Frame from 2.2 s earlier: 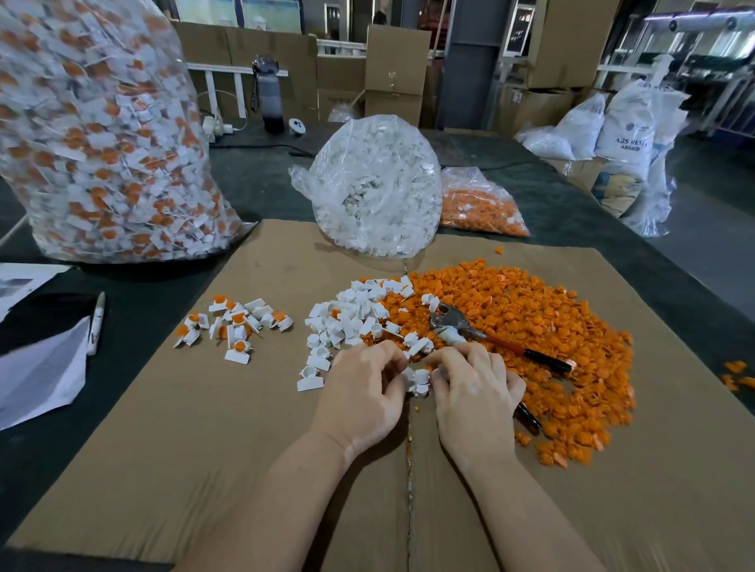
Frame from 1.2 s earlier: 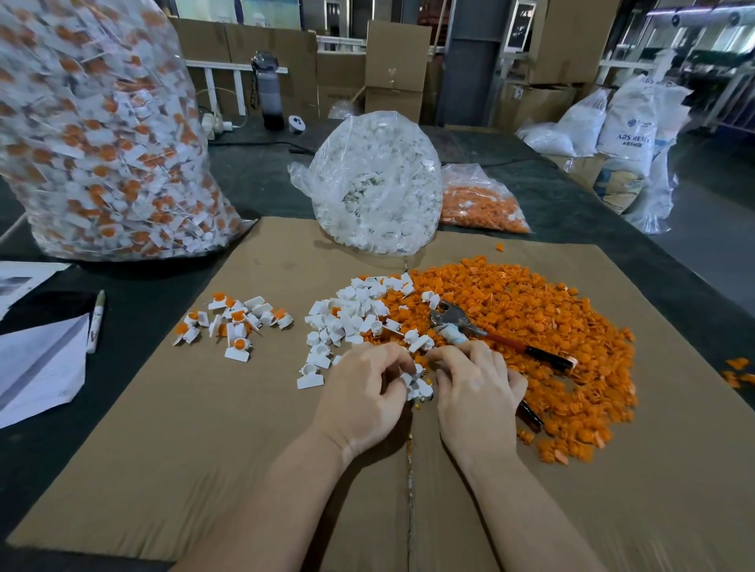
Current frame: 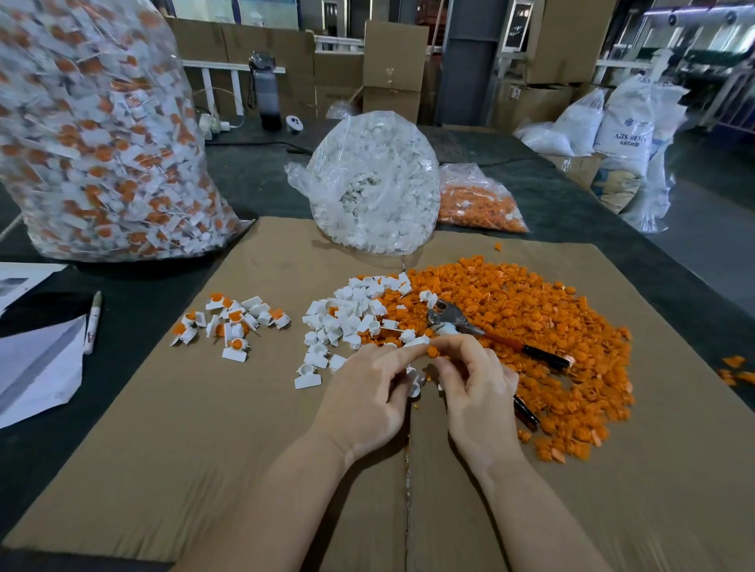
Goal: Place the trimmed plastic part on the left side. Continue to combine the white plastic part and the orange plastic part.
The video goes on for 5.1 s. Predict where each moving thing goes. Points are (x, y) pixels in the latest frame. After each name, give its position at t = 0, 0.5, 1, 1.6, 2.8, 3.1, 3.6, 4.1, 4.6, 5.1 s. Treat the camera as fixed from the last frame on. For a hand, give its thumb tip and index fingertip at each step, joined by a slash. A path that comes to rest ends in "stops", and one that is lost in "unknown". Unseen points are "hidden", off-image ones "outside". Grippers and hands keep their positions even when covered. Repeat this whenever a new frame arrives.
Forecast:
red and black handled pliers: (465, 330) (465, 330) (465, 330) (465, 330) (465, 330) (467, 342) (440, 346) (436, 349) (473, 339) (465, 336)
white plastic part: (409, 372) (406, 360) (405, 358) (406, 363) (397, 350) (396, 345) (380, 313) (377, 314) (389, 339) (400, 351)
orange plastic part: (433, 351) (431, 355) (414, 365) (409, 371) hidden hidden (390, 309) (394, 326) (397, 344) (401, 361)
left hand: (411, 371)/(435, 337) (404, 361)/(418, 337) (404, 360)/(410, 351) (406, 365)/(409, 364) (407, 353)/(407, 347) (404, 349)/(402, 344) (386, 315)/(384, 317) (382, 319)/(383, 320) (391, 338)/(396, 330) (390, 341)/(401, 327)
right hand: (435, 358)/(424, 347) (436, 358)/(425, 346) (422, 369)/(422, 365) (418, 369)/(420, 369) (469, 345)/(491, 314) (466, 347)/(496, 333) (431, 352)/(444, 381) (417, 345)/(443, 373) (458, 339)/(487, 333) (453, 351)/(483, 328)

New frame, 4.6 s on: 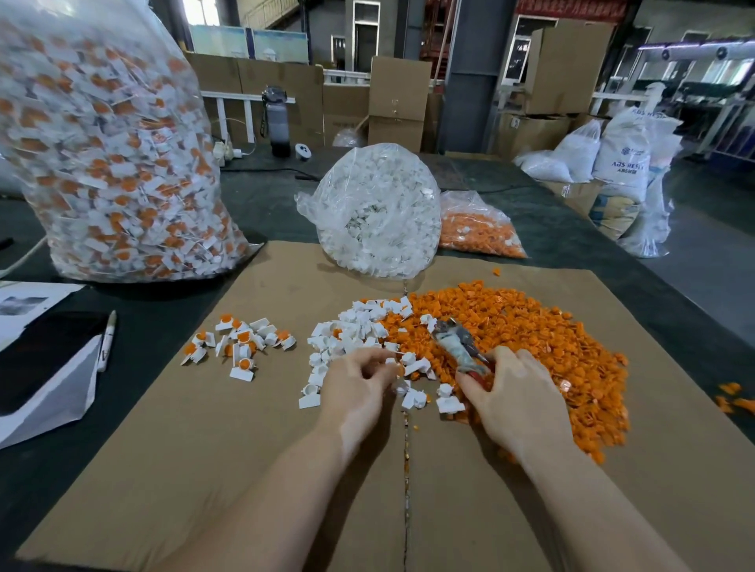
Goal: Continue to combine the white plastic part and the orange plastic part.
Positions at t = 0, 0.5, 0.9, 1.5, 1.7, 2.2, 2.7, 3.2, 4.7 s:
white plastic part: (390, 361) (401, 373) (399, 376) (402, 381) (400, 385) (382, 373) (335, 361) (292, 351) (292, 351)
orange plastic part: (398, 365) (402, 382) (402, 383) (401, 387) (402, 389) (361, 375) (323, 362) (287, 349) (287, 349)
left hand: (392, 360)/(397, 353) (391, 363)/(403, 349) (388, 368)/(405, 351) (413, 390)/(416, 360) (410, 391)/(417, 361) (395, 365)/(404, 360) (278, 341)/(289, 337) (382, 353)/(390, 346) (409, 381)/(413, 374)
right hand: (457, 362)/(484, 356) (452, 374)/(481, 351) (415, 396)/(411, 377) (426, 391)/(417, 375) (414, 397)/(409, 383) (421, 385)/(420, 381) (430, 393)/(429, 391) (442, 399)/(435, 388) (427, 390)/(425, 375)

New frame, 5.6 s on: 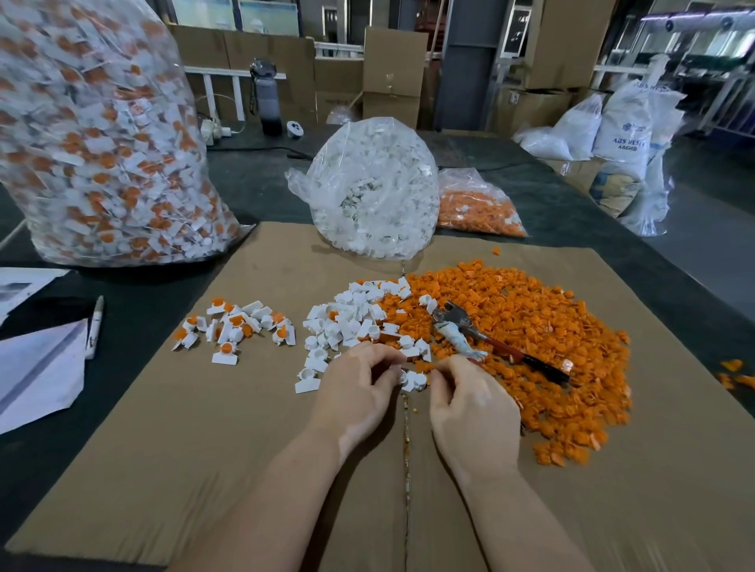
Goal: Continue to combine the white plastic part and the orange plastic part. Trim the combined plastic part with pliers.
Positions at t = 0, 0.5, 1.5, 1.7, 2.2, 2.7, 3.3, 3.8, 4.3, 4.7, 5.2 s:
red and black handled pliers: (466, 339) (466, 339) (466, 339) (466, 339) (466, 339) (466, 339) (466, 343) (436, 344) (432, 351) (458, 346) (455, 339)
white plastic part: (396, 367) (397, 365) (403, 365) (405, 369) (399, 373) (396, 362) (393, 351) (378, 315) (377, 316) (385, 341) (395, 355)
orange plastic part: hidden hidden (413, 369) (413, 371) (406, 370) (407, 369) (405, 358) (389, 312) (391, 333) (393, 349) (395, 364)
left hand: (398, 359)/(406, 354) (401, 362)/(407, 339) (404, 362)/(404, 362) (406, 366)/(407, 367) (395, 357)/(402, 355) (405, 363)/(403, 356) (403, 352)/(398, 347) (384, 317)/(385, 318) (383, 315)/(382, 314) (383, 342)/(386, 334) (382, 345)/(395, 332)
right hand: (435, 378)/(438, 383) (437, 390)/(436, 375) (417, 378)/(427, 384) (419, 380)/(431, 390) (407, 385)/(408, 354) (407, 379)/(410, 354) (465, 346)/(496, 338) (426, 351)/(442, 380) (424, 354)/(439, 370) (439, 347)/(469, 342) (437, 363)/(440, 335)

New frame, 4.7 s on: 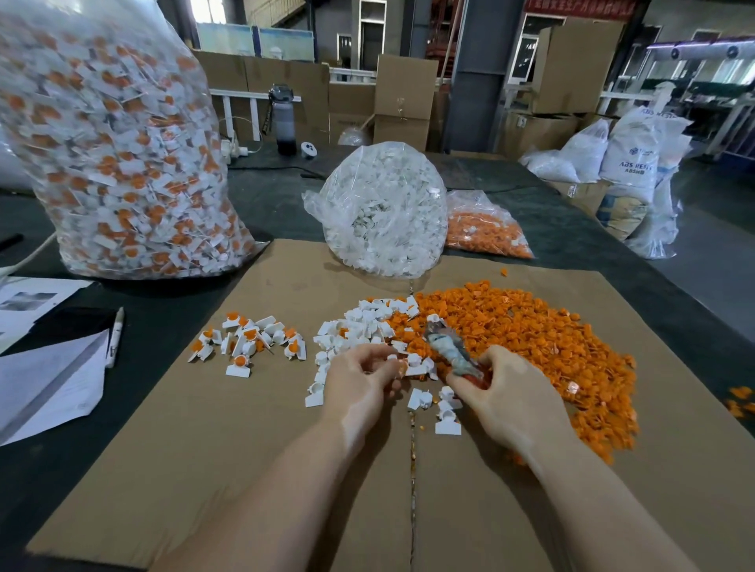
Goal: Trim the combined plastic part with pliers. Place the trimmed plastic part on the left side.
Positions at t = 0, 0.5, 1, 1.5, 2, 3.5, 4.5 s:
white plastic part: (394, 359) (403, 373) (407, 386) (405, 390) (405, 387) (267, 372) (267, 372)
orange plastic part: (401, 367) (403, 381) (409, 394) (407, 391) (404, 387) (270, 363) (270, 363)
white plastic part: hidden hidden hidden hidden hidden (376, 383) (400, 372)
left hand: (391, 359)/(394, 351) (391, 362)/(403, 350) (419, 400)/(419, 369) (417, 401)/(416, 371) (414, 387)/(418, 366) (386, 381)/(386, 368) (410, 371)/(410, 359)
right hand: (446, 366)/(476, 362) (444, 381)/(447, 354) (426, 395)/(422, 388) (415, 401)/(415, 398) (419, 393)/(422, 390) (437, 395)/(435, 395) (489, 354)/(481, 342)

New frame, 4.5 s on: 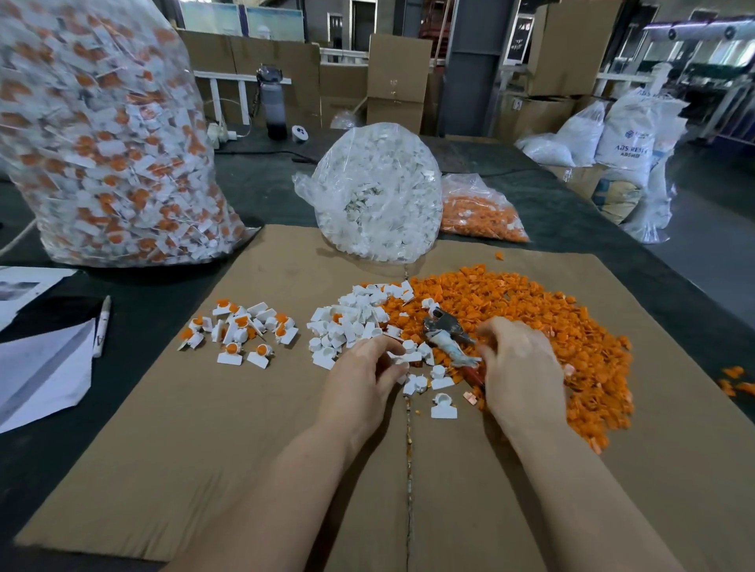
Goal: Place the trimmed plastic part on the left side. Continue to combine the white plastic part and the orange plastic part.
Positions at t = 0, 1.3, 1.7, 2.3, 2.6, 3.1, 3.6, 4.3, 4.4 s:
white plastic part: (395, 357) (404, 361) (408, 363) (405, 366) (407, 371) (401, 373) (400, 372) (399, 357) (398, 354)
orange plastic part: hidden (426, 359) (426, 360) (415, 372) (415, 377) (408, 372) (408, 374) (410, 363) (409, 361)
left hand: (405, 356)/(405, 344) (403, 369)/(408, 343) (406, 364)/(414, 349) (403, 369)/(403, 365) (405, 376)/(405, 374) (392, 372)/(401, 359) (397, 371)/(408, 359) (406, 363)/(405, 354) (406, 359)/(404, 351)
right hand: (485, 337)/(477, 325) (428, 364)/(424, 364) (427, 363)/(421, 362) (421, 386)/(430, 398) (419, 393)/(430, 405) (413, 382)/(416, 378) (410, 383)/(405, 363) (463, 367)/(488, 344) (462, 362)/(490, 343)

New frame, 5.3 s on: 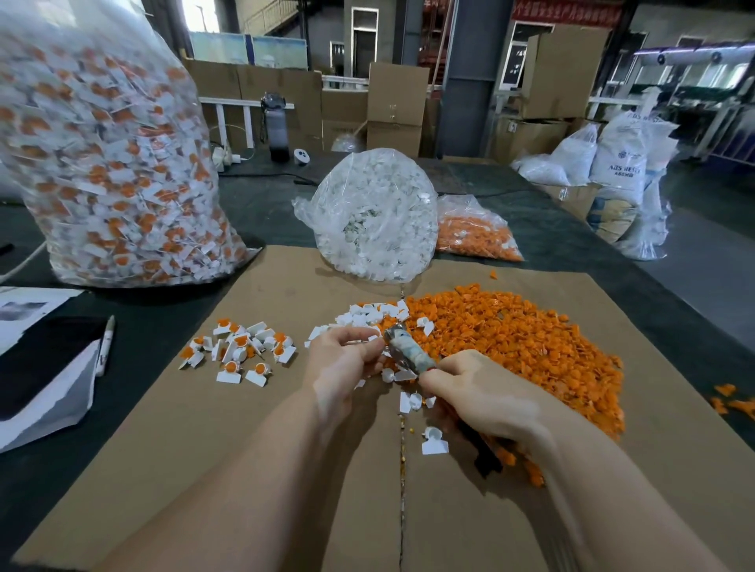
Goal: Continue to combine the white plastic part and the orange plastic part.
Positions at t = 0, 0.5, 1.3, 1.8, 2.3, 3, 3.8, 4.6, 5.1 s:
red and black handled pliers: (425, 369) (446, 365) (459, 364) stops
white plastic part: (374, 340) (380, 352) (400, 385) (398, 394) (402, 403) (403, 404) (403, 392) hidden hidden
orange plastic part: (394, 364) (390, 355) hidden hidden hidden hidden (401, 396) (295, 353) hidden
left hand: (379, 344)/(380, 335) (384, 354)/(385, 344) (405, 400)/(412, 366) (411, 403)/(414, 374) (415, 404)/(420, 382) (416, 406)/(423, 381) (409, 400)/(409, 370) (297, 354)/(298, 337) (315, 356)/(311, 331)
right hand: (418, 374)/(431, 403) (424, 362)/(453, 376) (412, 398)/(408, 394) (410, 406)/(407, 396) (414, 404)/(416, 408) (412, 408)/(419, 412) (422, 397)/(414, 388) (413, 412)/(429, 411) (427, 411)/(429, 392)

